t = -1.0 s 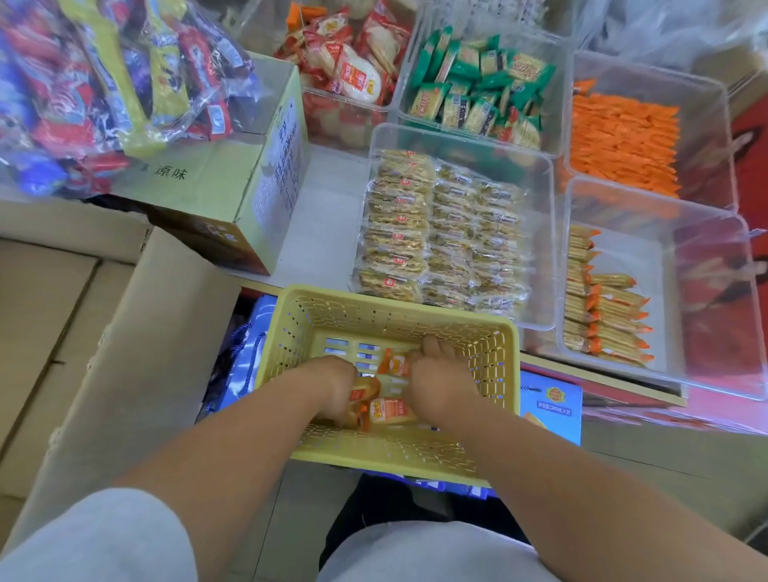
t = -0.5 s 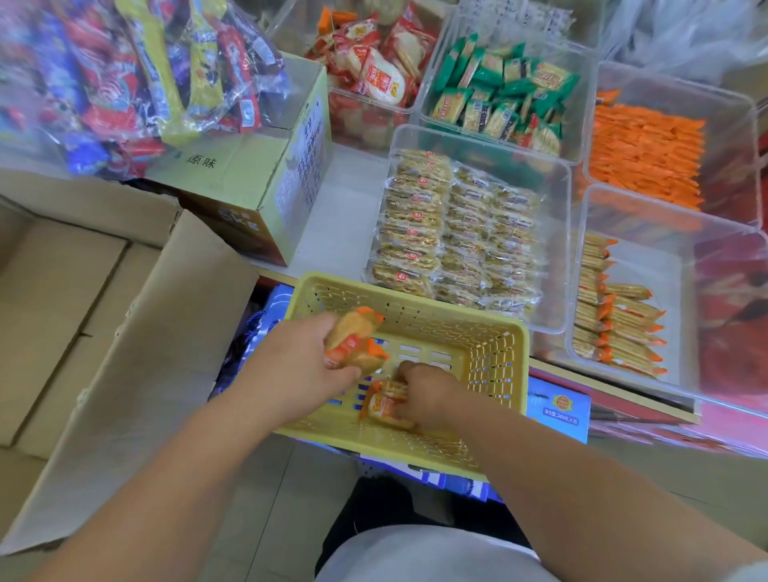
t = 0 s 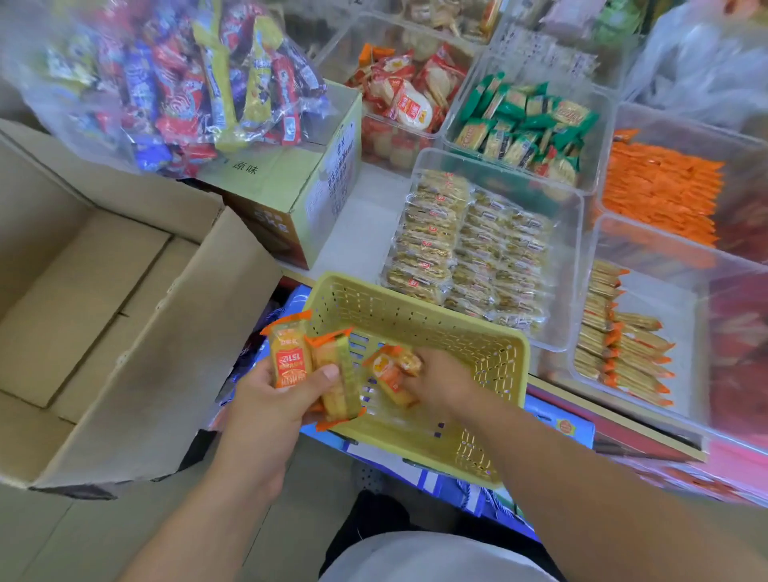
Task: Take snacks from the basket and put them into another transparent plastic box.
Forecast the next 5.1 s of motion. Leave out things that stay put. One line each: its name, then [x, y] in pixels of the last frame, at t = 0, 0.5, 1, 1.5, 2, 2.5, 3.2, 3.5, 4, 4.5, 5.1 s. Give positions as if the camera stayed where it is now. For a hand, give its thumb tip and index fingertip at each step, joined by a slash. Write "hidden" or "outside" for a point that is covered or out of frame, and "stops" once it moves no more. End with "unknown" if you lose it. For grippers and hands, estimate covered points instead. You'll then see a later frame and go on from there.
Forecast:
bunch of orange-edged snack packets: [314, 366] [547, 352] [714, 371] [692, 373] [722, 348] [708, 346] [678, 347] [697, 340] [703, 290] [652, 297] [653, 296]
left hand: [339, 373]/[330, 354] [544, 340]/[531, 336] [714, 367]/[666, 355] [650, 342]/[673, 352] [727, 299]/[691, 317] [724, 303]/[721, 318] [660, 310]/[700, 316] [671, 306]/[712, 298] [661, 345]/[639, 307] [645, 356]/[638, 321] [650, 311]/[639, 301]
right hand: [399, 377]/[404, 372] [571, 358]/[550, 342] [757, 352]/[719, 337] [721, 355]/[669, 354] [717, 326]/[697, 317] [695, 323]/[658, 318] [680, 321]/[644, 317] [702, 307]/[650, 309] [677, 294]/[710, 286] [642, 311]/[650, 280] [661, 300]/[651, 284]

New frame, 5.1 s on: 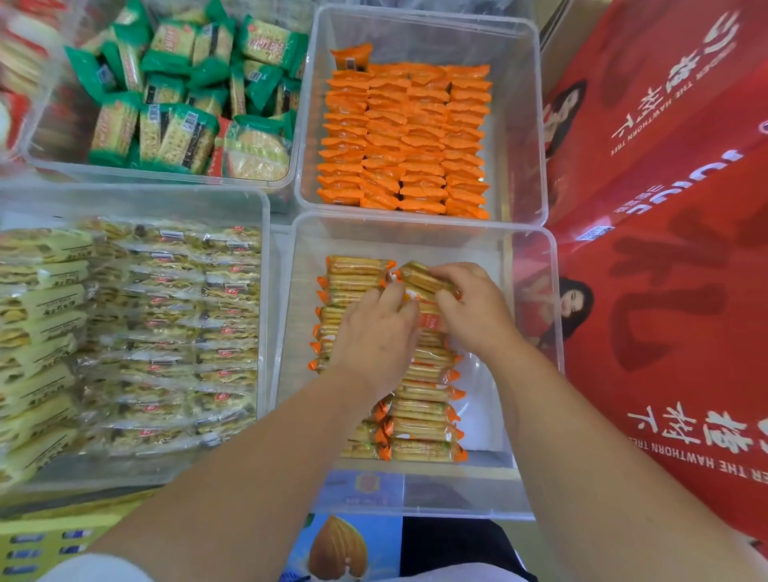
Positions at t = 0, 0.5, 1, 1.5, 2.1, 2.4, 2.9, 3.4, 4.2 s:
left hand: [418, 322]/[411, 304] [397, 325]/[408, 319] [393, 318]/[407, 312] [418, 338]/[413, 303] [441, 350]/[418, 287] [437, 349]/[413, 284] [343, 403]/[302, 328] [351, 394]/[307, 322] [345, 398]/[309, 327]
right hand: [439, 294]/[429, 270] [450, 270]/[459, 263] [430, 294]/[437, 302] [441, 291]/[466, 267] [427, 293]/[425, 267] [434, 293]/[463, 262] [433, 289]/[457, 266] [442, 300]/[476, 278] [418, 386]/[437, 375]

